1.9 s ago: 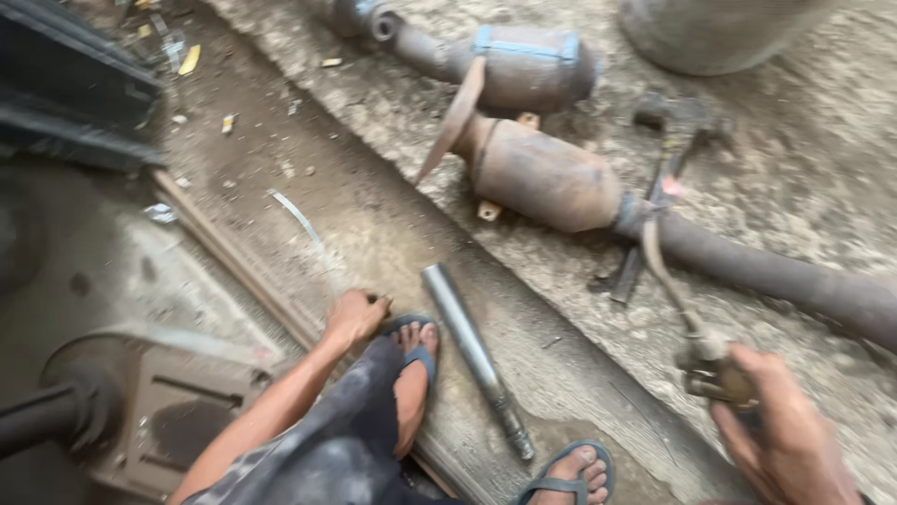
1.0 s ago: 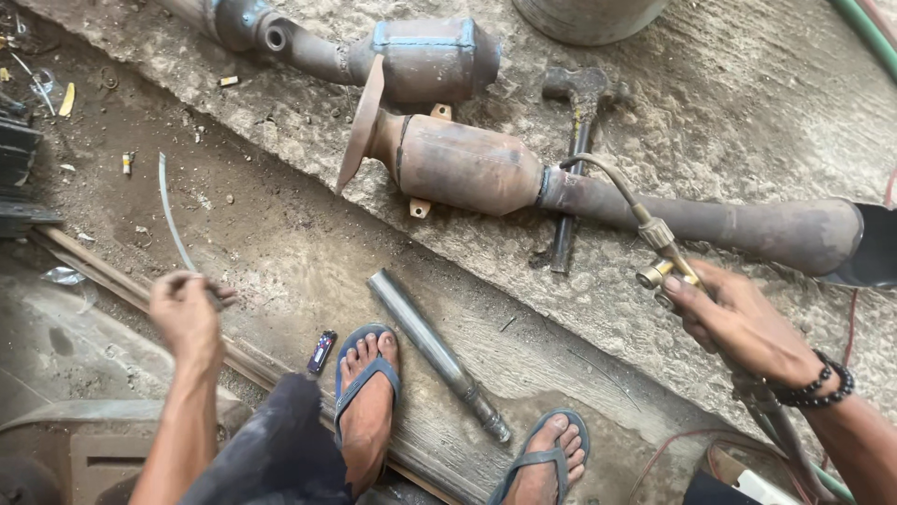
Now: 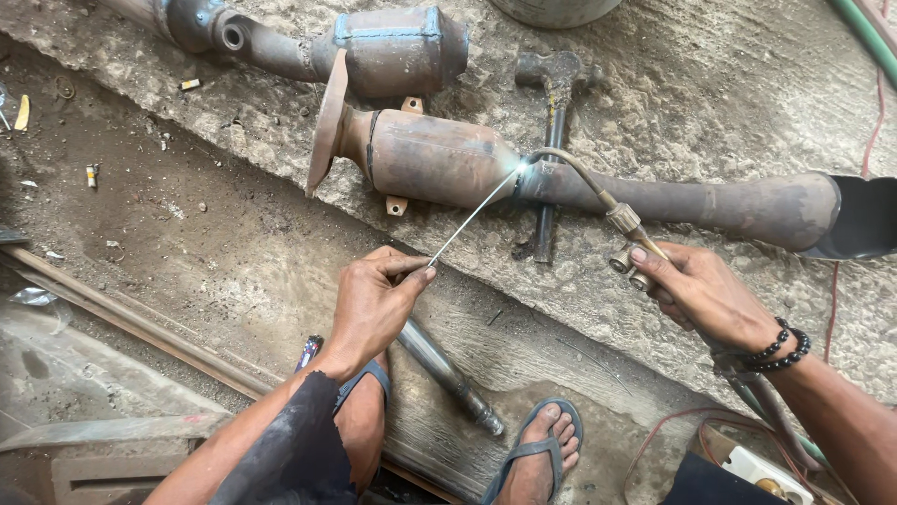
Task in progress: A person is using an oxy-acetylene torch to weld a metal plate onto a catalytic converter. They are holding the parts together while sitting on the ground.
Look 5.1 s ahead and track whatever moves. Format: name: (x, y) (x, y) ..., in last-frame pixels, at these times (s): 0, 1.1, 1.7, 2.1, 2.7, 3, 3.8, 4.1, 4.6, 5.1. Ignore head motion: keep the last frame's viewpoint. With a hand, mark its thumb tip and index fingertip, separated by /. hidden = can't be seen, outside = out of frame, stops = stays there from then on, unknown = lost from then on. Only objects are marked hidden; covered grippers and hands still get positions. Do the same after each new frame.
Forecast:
right hand: (633, 259)/(658, 298) (630, 263)/(660, 298) (627, 261)/(659, 293) (627, 260)/(662, 295) (627, 261)/(636, 294) (622, 268)/(654, 297) (628, 266)/(640, 297) (631, 263)/(647, 295) (630, 262)/(644, 294) (628, 261)/(652, 291)

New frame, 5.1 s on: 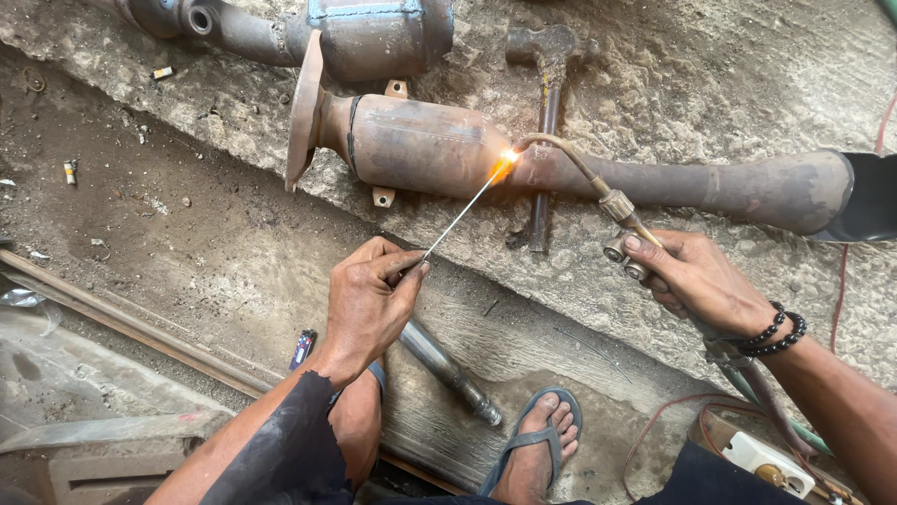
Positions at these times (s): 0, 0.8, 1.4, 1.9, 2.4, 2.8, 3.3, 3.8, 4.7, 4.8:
oxy-acetylene torch: (639, 237) (639, 235) (639, 238) (609, 208) (494, 186) (486, 181) stops
thin filler rod: (457, 219) (457, 217) (454, 216) (331, 209) (308, 210) (306, 207) (311, 205) stops
left hand: (424, 273)/(430, 265) (425, 271)/(431, 266) (421, 270)/(428, 263) (316, 284)/(311, 268) (297, 284)/(293, 271) (290, 276)/(290, 259) (293, 274)/(295, 258) stops
right hand: (624, 250)/(650, 281) (626, 249)/(644, 278) (626, 250)/(655, 283) (609, 217)/(590, 247) (495, 191)/(523, 230) (488, 183)/(504, 222) (481, 191)/(505, 225) stops

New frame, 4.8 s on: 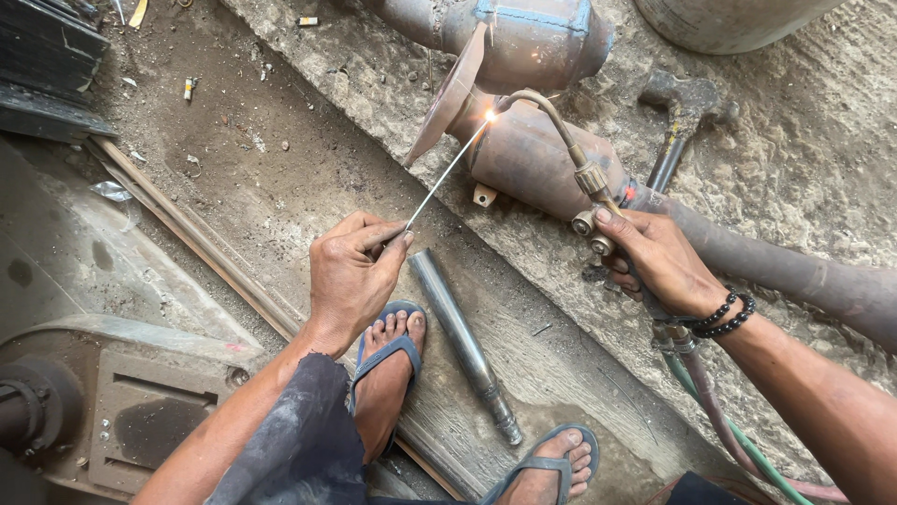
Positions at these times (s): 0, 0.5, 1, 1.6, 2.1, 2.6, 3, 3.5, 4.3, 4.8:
oxy-acetylene torch: (603, 212) (606, 213) (607, 214) (606, 214) (602, 213) (640, 210) (840, 275) outside outside (844, 404)
thin filler rod: (436, 185) (437, 187) (438, 186) (433, 182) (373, 152) (312, 196) (351, 152) stops
rusty catalytic converter with flange and long pipe: (576, 181) (576, 181) (576, 181) (576, 181) (576, 181) (576, 181) (576, 181) (596, 188) (594, 198) (595, 199)
left hand: (403, 242)/(411, 229) (403, 242)/(413, 230) (402, 243)/(412, 231) (397, 239)/(407, 227) (351, 221)/(353, 206) (302, 245)/(302, 234) (399, 213)/(379, 166) (424, 187)/(415, 148) (412, 184)/(399, 206) (423, 199)/(418, 174)
right hand: (596, 218)/(607, 258) (601, 220)/(612, 259) (602, 219)/(610, 260) (601, 218)/(611, 259) (602, 216)/(614, 257) (638, 225)/(615, 254) (852, 288)/(796, 276) outside outside (864, 410)/(794, 434)

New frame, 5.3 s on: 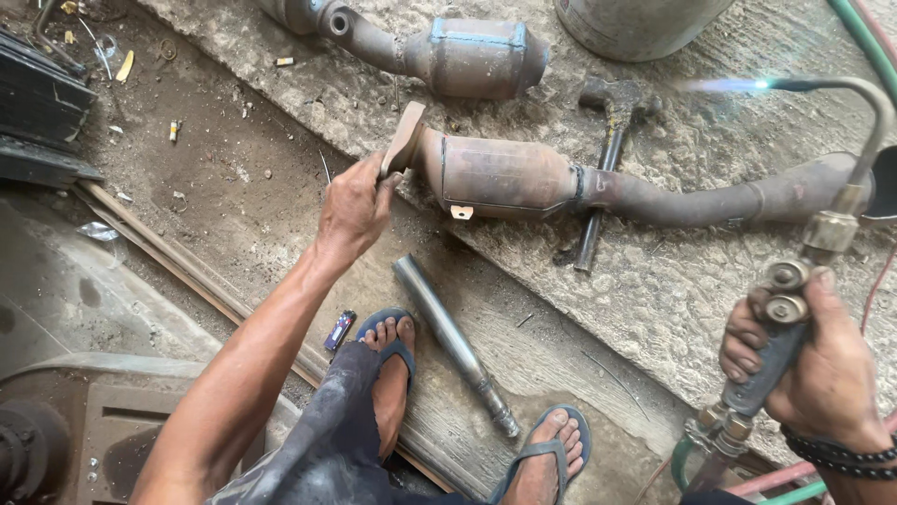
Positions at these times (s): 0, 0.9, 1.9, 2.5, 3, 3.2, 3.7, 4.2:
oxy-acetylene torch: (802, 279) (799, 301) (793, 307) (787, 305) (790, 314) (788, 315) (793, 319) (794, 320)
rusty catalytic converter with flange and long pipe: (555, 182) (561, 158) (561, 157) (556, 176) (553, 188) stops
short steel tube: (454, 345) (454, 345) (454, 345) (454, 345) (454, 345) (455, 349) (469, 338) (459, 317)
left hand: (397, 185)/(391, 162) (400, 142)/(388, 116) (400, 125)/(394, 117) (403, 178)/(386, 150) (413, 275)/(379, 296) (442, 305)/(406, 324) (476, 302)/(457, 298) (487, 330)/(458, 289)
right hand: (823, 271)/(761, 317) (811, 315)/(751, 328) (800, 321)/(749, 335) (796, 324)/(745, 329) (799, 323)/(750, 343) (796, 327)/(751, 344) (805, 335)/(748, 343) (803, 337)/(751, 339)

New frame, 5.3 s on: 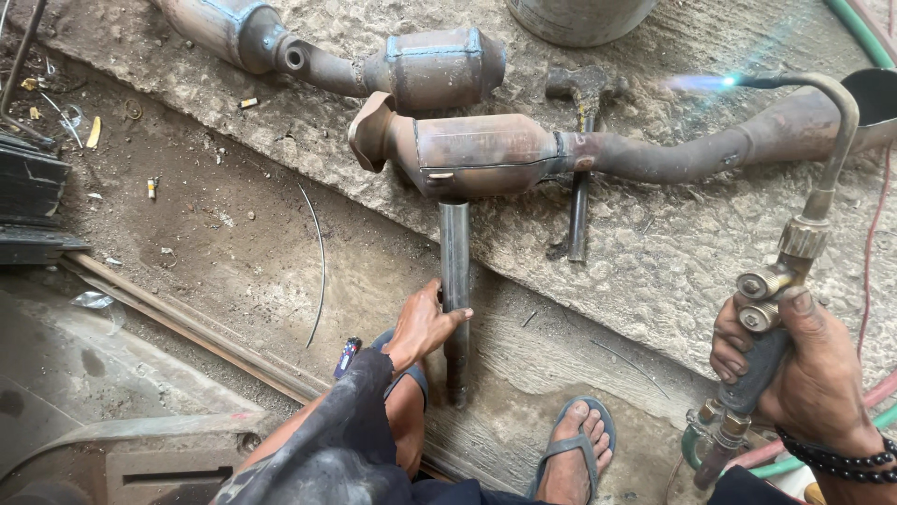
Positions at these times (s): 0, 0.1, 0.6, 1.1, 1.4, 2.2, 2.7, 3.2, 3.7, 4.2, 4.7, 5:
oxy-acetylene torch: (782, 281) (783, 282) (782, 282) (766, 259) (771, 218) (572, 212) (525, 221) (505, 224) (501, 225) (504, 228) stops
thin filler rod: (324, 264) (324, 264) (324, 264) (324, 264) (324, 264) (318, 253) (315, 257) (337, 275) (357, 235) (365, 224) stops
short steel tube: (455, 297) (456, 296) (453, 300) (449, 283) (442, 277) (432, 275) stops
left hand: (469, 320)/(452, 306) (470, 313)/(450, 299) (472, 316)/(444, 290) (468, 315)/(446, 298) (464, 315)/(446, 296) (305, 304)/(313, 313) (319, 302)/(317, 311) (324, 331)/(333, 310) (327, 299)/(326, 286) (340, 277)/(345, 273) stops
right hand: (796, 298)/(744, 308) (796, 298)/(742, 308) (797, 299)/(741, 306) (734, 304)/(732, 272) (747, 268)/(742, 302) (561, 249)/(552, 246) (502, 286)/(513, 258) (499, 227)/(537, 273) (487, 230)/(529, 267) (491, 234)/(534, 269) stops

